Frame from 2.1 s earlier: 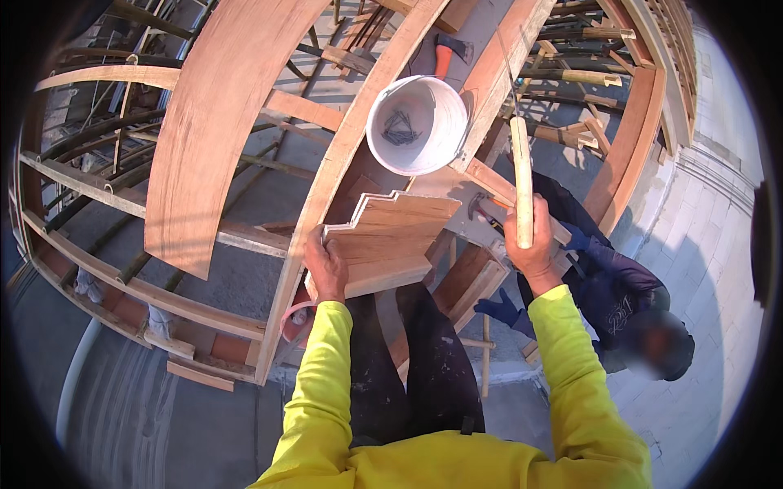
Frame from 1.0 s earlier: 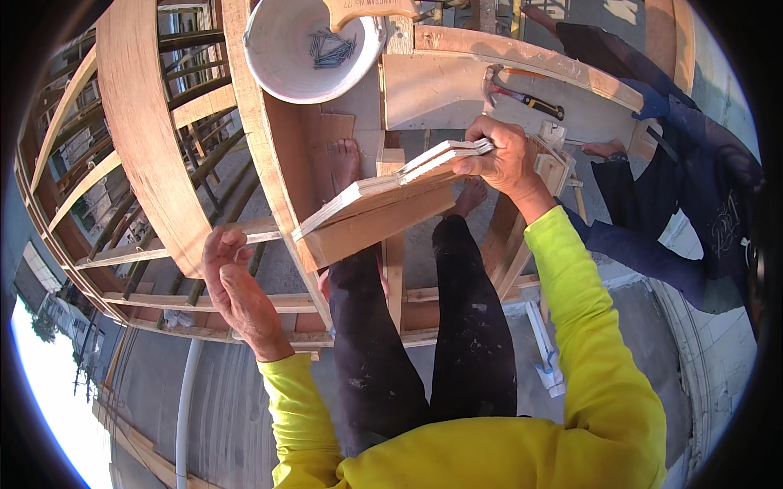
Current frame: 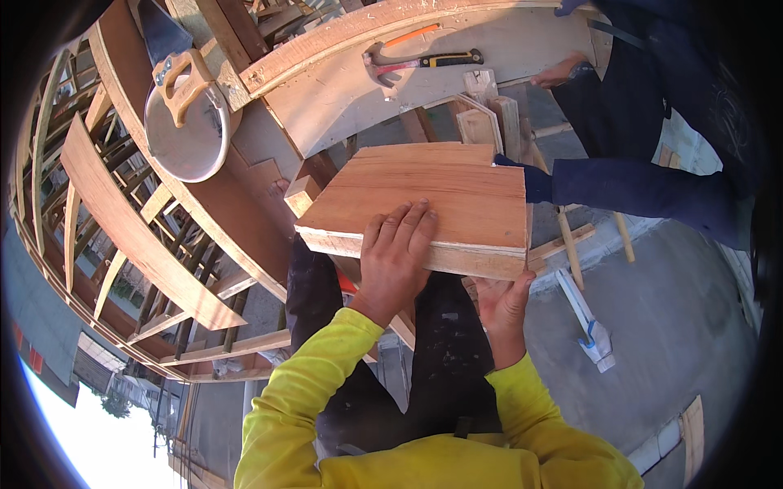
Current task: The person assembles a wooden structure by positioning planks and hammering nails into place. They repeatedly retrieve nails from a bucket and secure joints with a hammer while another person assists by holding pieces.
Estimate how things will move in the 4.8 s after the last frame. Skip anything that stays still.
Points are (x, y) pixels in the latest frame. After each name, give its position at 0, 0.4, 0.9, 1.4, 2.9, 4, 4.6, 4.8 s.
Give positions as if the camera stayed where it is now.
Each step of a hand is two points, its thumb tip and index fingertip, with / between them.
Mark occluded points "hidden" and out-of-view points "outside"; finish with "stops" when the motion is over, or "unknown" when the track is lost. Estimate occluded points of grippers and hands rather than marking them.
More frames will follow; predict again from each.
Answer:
notched plywood panel with batten: (422, 205) (404, 197) (401, 187) (402, 174) (394, 163) (390, 154) (389, 150) (377, 155)
claw hammer with red neck and black-yellow grip: (418, 64) (418, 64) (418, 64) (418, 64) (418, 64) (418, 64) (420, 60) (439, 137)
left hand: (420, 250)/(430, 212) (416, 235)/(416, 195) (356, 253)/(345, 253) (319, 217)/(329, 209) (332, 201)/(349, 200) (337, 175)/(349, 175) (357, 166)/(368, 166) (354, 168)/(367, 167)
right hand: (533, 277)/(507, 229) (484, 217)/(483, 194) (483, 192)/(481, 172) (482, 160)/(475, 149) (484, 155)/(470, 149) (437, 155)/(434, 157) (427, 66)/(422, 51) (441, 152)/(441, 140)

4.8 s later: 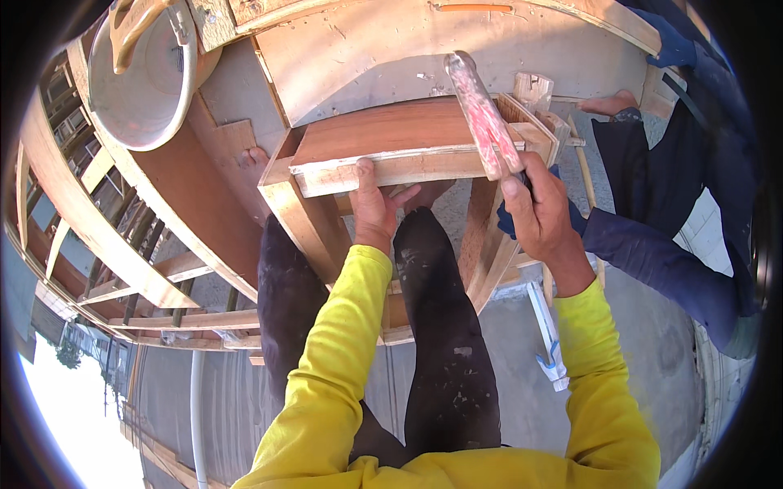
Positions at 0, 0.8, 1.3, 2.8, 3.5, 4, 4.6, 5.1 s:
notched plywood panel with batten: (391, 141) (410, 139) (408, 139) (425, 140) (437, 134) (434, 135) (420, 131) (418, 135)
claw hammer with red neck and black-yellow grip: (504, 159) (500, 240) (456, 253) (448, 255) (525, 267) (465, 282) (479, 270) (543, 169)
left hand: (363, 156)/(372, 151) (351, 157)/(354, 148) (343, 149)/(350, 142) (422, 210)/(389, 171) (445, 165)/(458, 115) (436, 162)/(462, 118) (423, 167)/(448, 122) (425, 164)/(448, 125)
right hand: (506, 183)/(504, 163) (492, 242)/(481, 241) (457, 245)/(450, 248) (447, 261)/(444, 240) (520, 282)/(530, 251) (482, 278)/(468, 260) (492, 272)/(476, 255) (551, 194)/(555, 150)

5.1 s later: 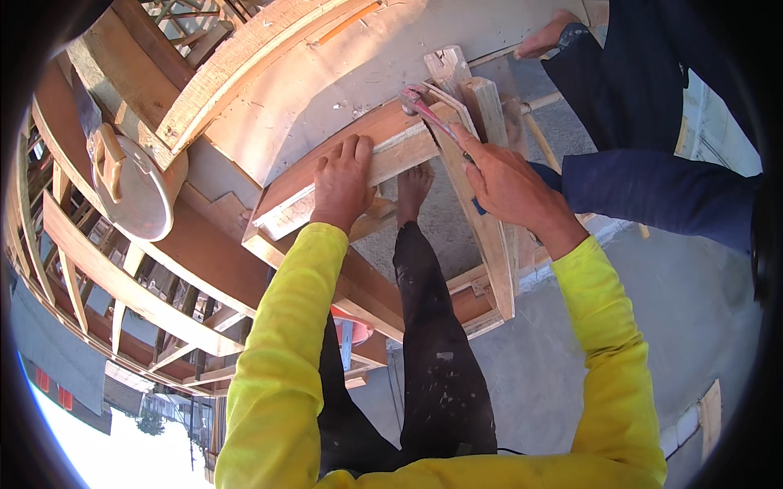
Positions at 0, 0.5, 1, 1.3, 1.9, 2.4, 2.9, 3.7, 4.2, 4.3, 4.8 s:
notched plywood panel with batten: (349, 163) (341, 165) (337, 169) (337, 170) (325, 173) (316, 172) (316, 171) (318, 174) (334, 175) (339, 173) (329, 181)
claw hammer with red neck and black-yellow grip: (459, 144) (461, 123) (455, 281) (424, 293) (283, 185) (270, 165) (282, 188) (263, 182) (417, 287) (422, 293) (380, 246)
left hand: (366, 184)/(367, 143) (371, 181)/(373, 146) (344, 197)/(320, 156) (334, 202)/(312, 171) (362, 183)/(353, 161) (356, 181)/(345, 161) (363, 182)/(344, 161) (366, 184)/(347, 165) (340, 215)/(345, 211) (316, 204)/(338, 204) (303, 203)/(336, 222)
right hand: (474, 166)/(461, 120) (468, 148)/(458, 103) (450, 296)/(449, 275) (417, 304)/(419, 272) (275, 191)/(271, 164) (273, 185)/(271, 154) (283, 200)/(276, 167) (267, 207)/(262, 162) (412, 309)/(418, 265) (414, 305)/(423, 269) (365, 241)/(372, 226)

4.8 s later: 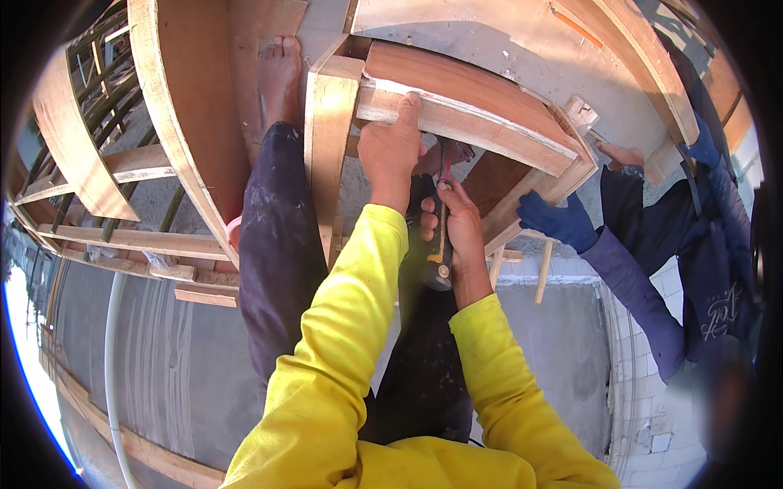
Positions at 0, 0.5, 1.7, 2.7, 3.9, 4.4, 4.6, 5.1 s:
notched plywood panel with batten: (467, 104) (501, 81) (486, 104) (483, 145) (473, 109) (479, 109) (481, 110) (479, 98)
claw hammer with red neck and black-yellow grip: (443, 196) (482, 214) (455, 245) (452, 235) (415, 175) (404, 211) (400, 213) (423, 209)
left hand: (410, 94)/(414, 139) (466, 63)/(442, 13) (457, 128)/(464, 86) (421, 190)/(454, 145) (436, 141)/(464, 114) (440, 135)/(469, 107) (446, 131)/(469, 111) (432, 124)/(465, 91)
right hand: (440, 182)/(437, 168) (470, 214)/(474, 200) (449, 244)/(447, 236) (443, 235)/(443, 225) (426, 145)/(410, 154) (415, 200)/(401, 184) (412, 209)/(396, 189) (434, 212)/(422, 192)

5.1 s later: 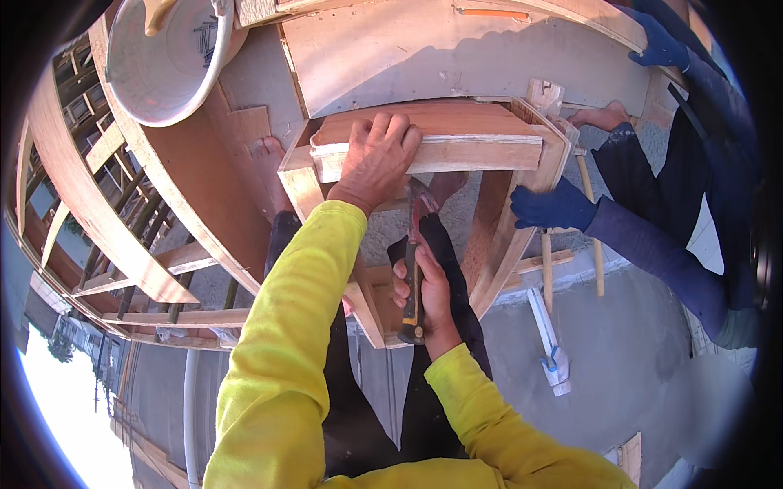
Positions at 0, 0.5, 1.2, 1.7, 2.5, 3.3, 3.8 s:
notched plywood panel with batten: (428, 132) (448, 129) (422, 129) (383, 133) (388, 140) (391, 135) (406, 135)
claw hammer with red neck and black-yellow grip: (414, 247) (453, 231) (502, 223) (423, 114) (423, 141) (412, 123) (430, 149)
left hand: (400, 171)/(412, 132) (401, 163)/(409, 125) (404, 160)/(411, 121) (397, 167)/(363, 171) (393, 142)/(383, 139) (407, 144)/(386, 139) (412, 147)/(395, 142)
right hand: (421, 247)/(410, 232) (468, 225)/(459, 216) (490, 238)/(507, 204) (406, 136)/(390, 97) (397, 165)/(370, 122) (379, 150)/(355, 108) (395, 169)/(376, 125)

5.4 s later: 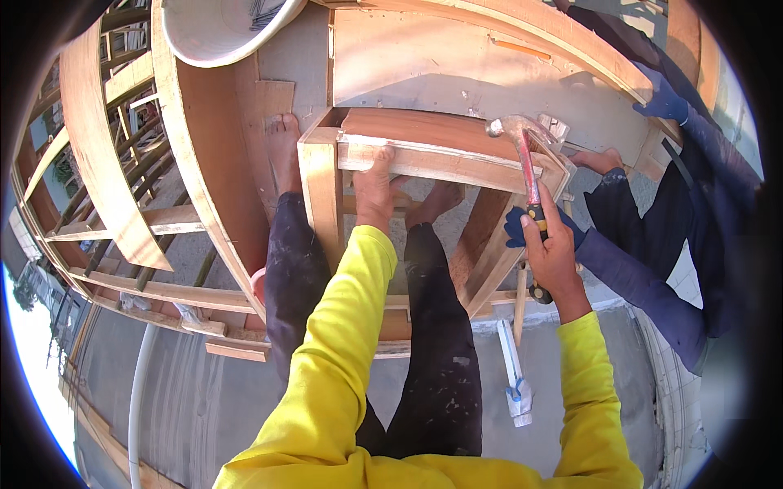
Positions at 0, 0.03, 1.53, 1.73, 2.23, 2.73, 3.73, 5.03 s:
notched plywood panel with batten: (434, 143) (431, 142) (427, 139) (427, 139) (436, 139) (430, 141) (441, 141) (420, 137)
claw hammer with red neck and black-yellow grip: (533, 205) (524, 205) (435, 62) (425, 54) stops
left hand: (381, 145)/(373, 140) (377, 148)/(371, 142) (308, 127)/(306, 112) (319, 118)/(326, 113) (357, 122)/(346, 122) (359, 127)/(344, 135) (342, 138)/(345, 125) (318, 171)/(309, 167)
right hand: (527, 220)/(538, 181) (518, 223)/(528, 182) (423, 68)/(424, 38) (434, 172)/(426, 167) (412, 144)/(391, 132) (418, 154)/(400, 142) (404, 146)/(389, 132) (383, 134)/(389, 97)

